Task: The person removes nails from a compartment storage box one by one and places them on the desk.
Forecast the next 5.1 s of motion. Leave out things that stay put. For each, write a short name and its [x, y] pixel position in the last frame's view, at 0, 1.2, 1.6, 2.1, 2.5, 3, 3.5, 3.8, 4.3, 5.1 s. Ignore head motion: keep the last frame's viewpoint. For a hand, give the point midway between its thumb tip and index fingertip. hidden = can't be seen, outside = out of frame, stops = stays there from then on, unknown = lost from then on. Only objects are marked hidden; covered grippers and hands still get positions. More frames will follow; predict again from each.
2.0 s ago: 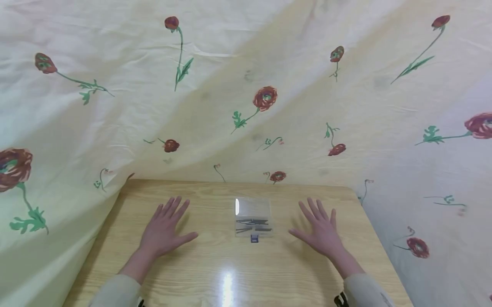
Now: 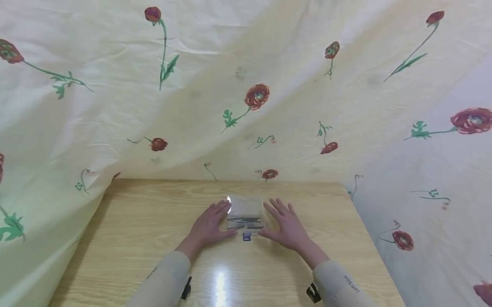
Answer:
right hand: [270, 218] [267, 221] [266, 222] [264, 223] [262, 221] [260, 219] [260, 220] [260, 220] [259, 220] [253, 220]

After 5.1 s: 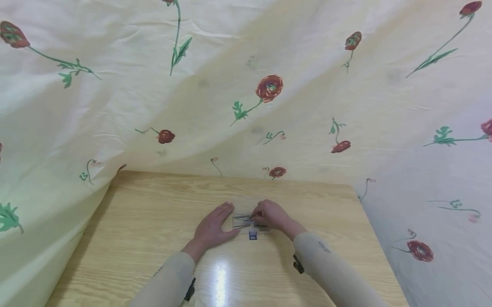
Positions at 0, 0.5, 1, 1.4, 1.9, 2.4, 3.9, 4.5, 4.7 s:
thin dark metal nail: hidden hidden hidden hidden hidden [248, 216] [287, 209] [290, 213] [291, 213]
right hand: [261, 219] [261, 219] [262, 219] [262, 221] [261, 220] [260, 220] [303, 212] stops

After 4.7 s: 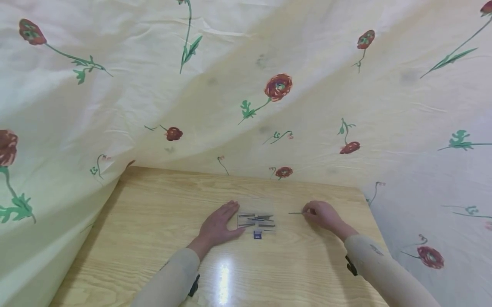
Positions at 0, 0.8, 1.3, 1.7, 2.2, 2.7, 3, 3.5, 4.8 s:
right hand: [312, 214] [313, 209] [310, 207] [288, 205] [267, 211] [260, 213] [259, 214] [259, 216] [263, 218]

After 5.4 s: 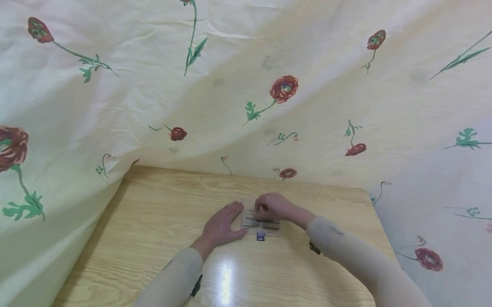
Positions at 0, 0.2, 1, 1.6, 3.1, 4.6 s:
thin dark metal nail: [257, 211] [264, 206] [301, 212] stops
right hand: [265, 213] [275, 208] [312, 214] [312, 216] [270, 218] [267, 222]

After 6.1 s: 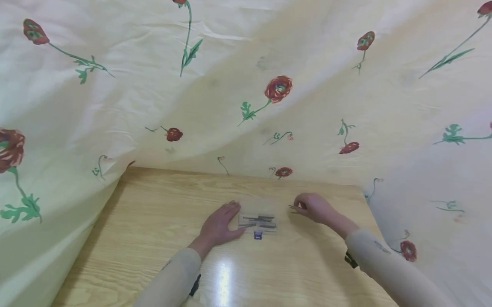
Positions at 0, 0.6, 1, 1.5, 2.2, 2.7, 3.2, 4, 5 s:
thin dark metal nail: [294, 207] [300, 215] [298, 216] [298, 217] hidden hidden hidden hidden hidden
right hand: [303, 209] [310, 218] [308, 216] [307, 217] [279, 211] [268, 216] [269, 218] stops

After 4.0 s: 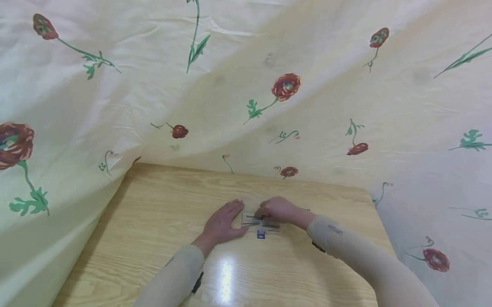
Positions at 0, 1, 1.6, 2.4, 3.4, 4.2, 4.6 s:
thin dark metal nail: [254, 217] [260, 217] [275, 207] [306, 222] [305, 225] [304, 222] hidden
right hand: [268, 218] [269, 219] [285, 209] [316, 224] [317, 226] [312, 220] [289, 214]

